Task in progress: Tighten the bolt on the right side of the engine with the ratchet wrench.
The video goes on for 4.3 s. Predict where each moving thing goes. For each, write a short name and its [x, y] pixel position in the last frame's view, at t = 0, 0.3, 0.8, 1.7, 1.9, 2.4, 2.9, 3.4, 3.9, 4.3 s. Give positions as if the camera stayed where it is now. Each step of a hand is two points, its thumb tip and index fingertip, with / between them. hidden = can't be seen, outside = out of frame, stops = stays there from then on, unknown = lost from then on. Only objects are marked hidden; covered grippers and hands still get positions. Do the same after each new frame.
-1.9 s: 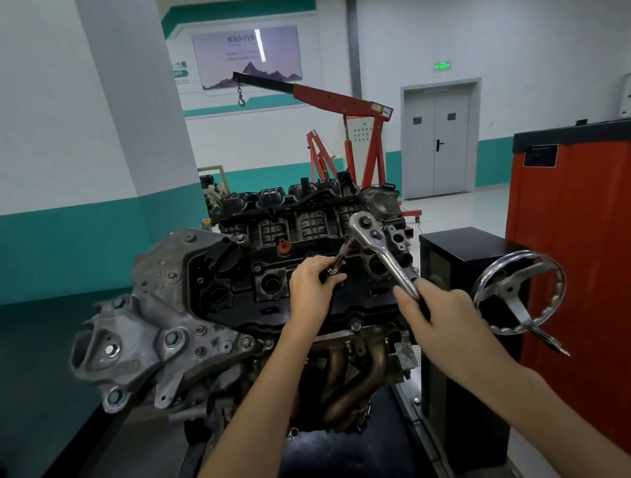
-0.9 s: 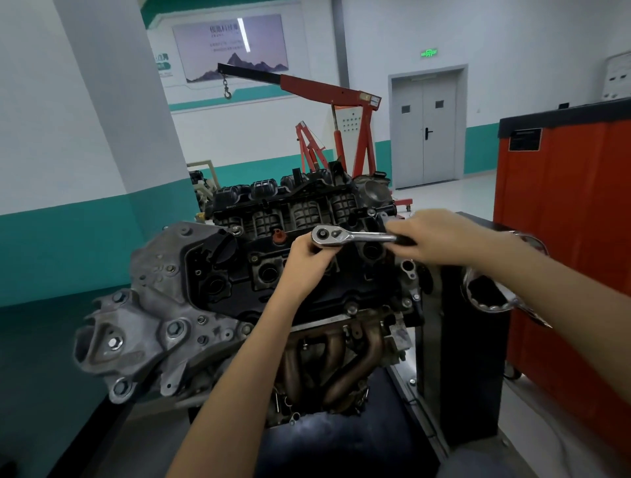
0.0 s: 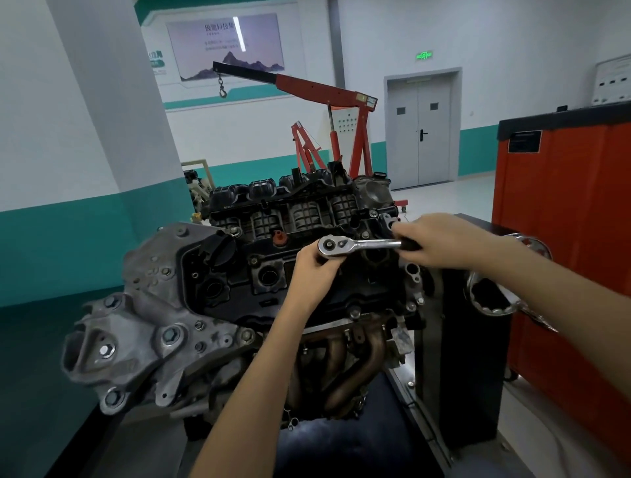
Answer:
chrome ratchet wrench with black grip and socket extension: [371, 244] [344, 290] [370, 249] [355, 280] [336, 295] [358, 283] [371, 252] [350, 290] [336, 298] [372, 256]
left hand: [344, 249]/[353, 246] [342, 242]/[336, 262] [341, 248]/[347, 260] [341, 243]/[328, 265] [340, 244]/[324, 264] [345, 243]/[343, 263] [342, 247]/[349, 258] [342, 246]/[326, 265] [341, 245]/[329, 268] [339, 250]/[351, 251]
right hand: [394, 249]/[399, 244] [339, 330]/[357, 333] [401, 253]/[402, 241] [373, 318]/[384, 311] [334, 344]/[343, 336] [374, 323]/[383, 316] [403, 260]/[398, 251] [363, 337]/[366, 325] [330, 347]/[339, 333] [404, 271]/[403, 261]

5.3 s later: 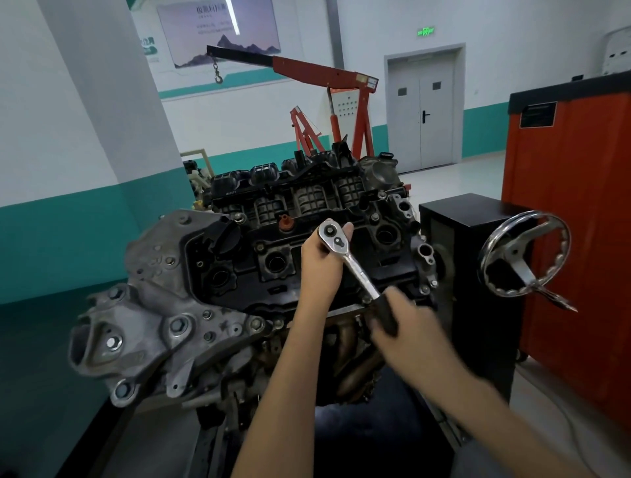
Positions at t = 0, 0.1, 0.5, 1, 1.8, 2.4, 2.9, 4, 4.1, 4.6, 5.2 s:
chrome ratchet wrench with black grip and socket extension: [361, 276] [345, 282] [379, 237] [371, 267] [379, 252] [362, 276] [358, 281] [383, 245] [379, 241] [362, 275] [346, 283]
left hand: [350, 225]/[338, 247] [352, 225]/[338, 244] [349, 232]/[356, 244] [355, 229]/[344, 246] [349, 235]/[353, 248] [354, 232]/[343, 249] [352, 231]/[341, 250] [353, 231]/[342, 248] [347, 231]/[337, 249] stops
right hand: [367, 323]/[385, 319] [328, 330]/[346, 334] [398, 251]/[416, 257] [373, 300]/[389, 311] [399, 277]/[410, 282] [365, 312]/[372, 316] [359, 319]/[369, 324] [411, 262]/[411, 258] [408, 251]/[406, 243] [372, 315]/[373, 311] [340, 327]/[343, 330]

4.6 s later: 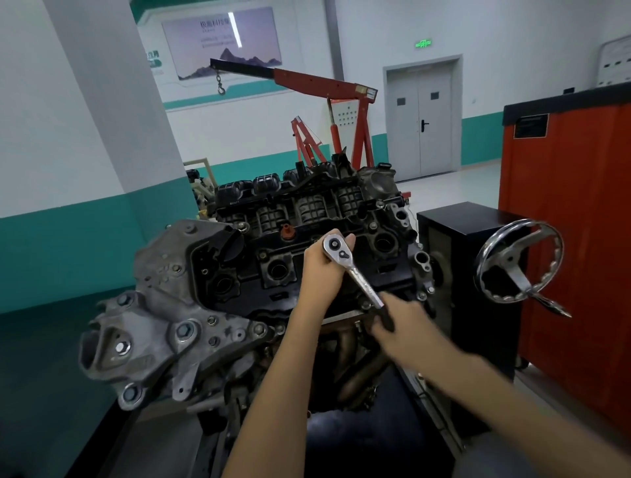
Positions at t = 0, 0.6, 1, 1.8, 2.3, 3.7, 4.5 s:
chrome ratchet wrench with black grip and socket extension: [361, 282] [345, 290] [375, 251] [373, 263] [377, 271] [353, 291] [357, 286]
right hand: [370, 320]/[371, 316] [340, 332]/[342, 334] [404, 260]/[404, 254] [398, 286]/[402, 282] [394, 305]/[391, 300] [352, 339]/[349, 330] [367, 331]/[360, 318]

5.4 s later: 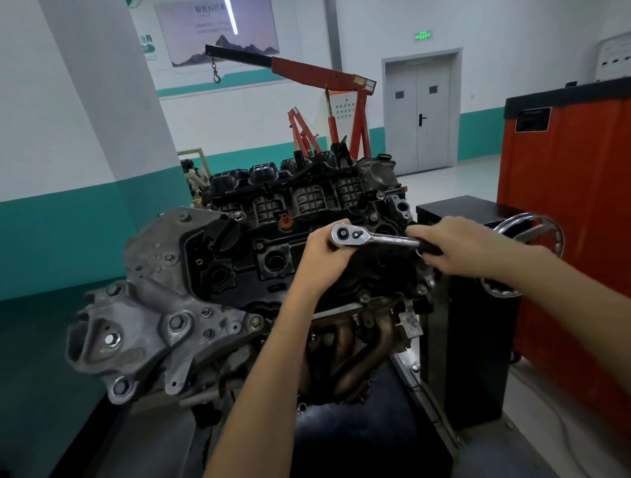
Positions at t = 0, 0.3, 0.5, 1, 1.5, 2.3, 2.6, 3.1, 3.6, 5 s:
chrome ratchet wrench with black grip and socket extension: [387, 239] [363, 278] [342, 283] [369, 260] [388, 246] [387, 238] [356, 283] [382, 245] [369, 271] [357, 276]
left hand: [359, 237]/[361, 247] [355, 229]/[341, 247] [347, 229]/[331, 246] [345, 231]/[339, 250] [354, 233]/[354, 249] [351, 236]/[358, 248] [350, 231]/[337, 247] [348, 234]/[346, 247] [354, 233]/[350, 248] [353, 225]/[338, 249]
right hand: [417, 253]/[405, 246] [366, 321]/[372, 316] [340, 329]/[340, 322] [393, 290]/[398, 281] [417, 267]/[409, 256] [416, 246]/[407, 236] [355, 329]/[357, 317] [413, 260]/[409, 253] [384, 317]/[375, 307] [369, 325]/[366, 317]

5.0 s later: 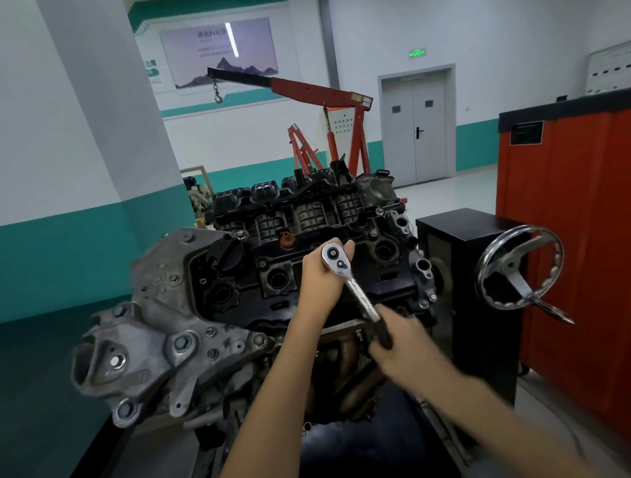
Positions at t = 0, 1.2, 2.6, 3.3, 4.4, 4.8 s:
chrome ratchet wrench with black grip and socket extension: [359, 293] [363, 293] [373, 262] [382, 260] [341, 299] [373, 258]
left hand: [353, 243]/[340, 267] [347, 243]/[336, 259] [344, 246]/[339, 264] [349, 250]/[353, 265] [348, 242]/[339, 261] [342, 251]/[357, 252]
right hand: [372, 342]/[369, 334] [376, 338]/[381, 332] [406, 276]/[400, 266] [413, 272]/[409, 264] [334, 352]/[333, 349] [411, 271]/[401, 266]

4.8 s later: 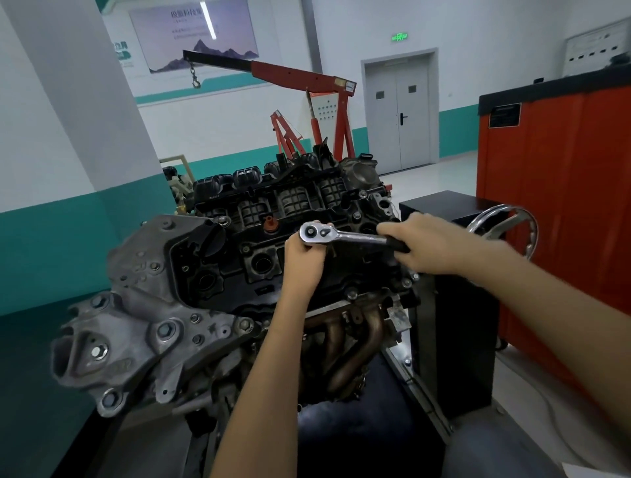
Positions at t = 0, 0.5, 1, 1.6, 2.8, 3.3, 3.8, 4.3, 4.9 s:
chrome ratchet wrench with black grip and socket extension: [356, 239] [349, 271] [333, 281] [352, 266] [374, 250] [326, 283] [358, 269] [372, 245] [337, 280]
left hand: [326, 233]/[340, 233] [338, 229]/[333, 248] [336, 227]/[328, 245] [336, 230]/[322, 250] [337, 236]/[348, 241] [333, 229]/[316, 248] [334, 237]/[342, 248] [343, 232]/[348, 242] [334, 227]/[319, 246]
right hand: [394, 250]/[384, 245] [367, 318]/[359, 305] [329, 332]/[325, 322] [374, 308]/[374, 300] [401, 282]/[385, 273] [320, 334]/[320, 310] [376, 309]/[371, 297] [403, 269]/[388, 259] [344, 327]/[343, 304]

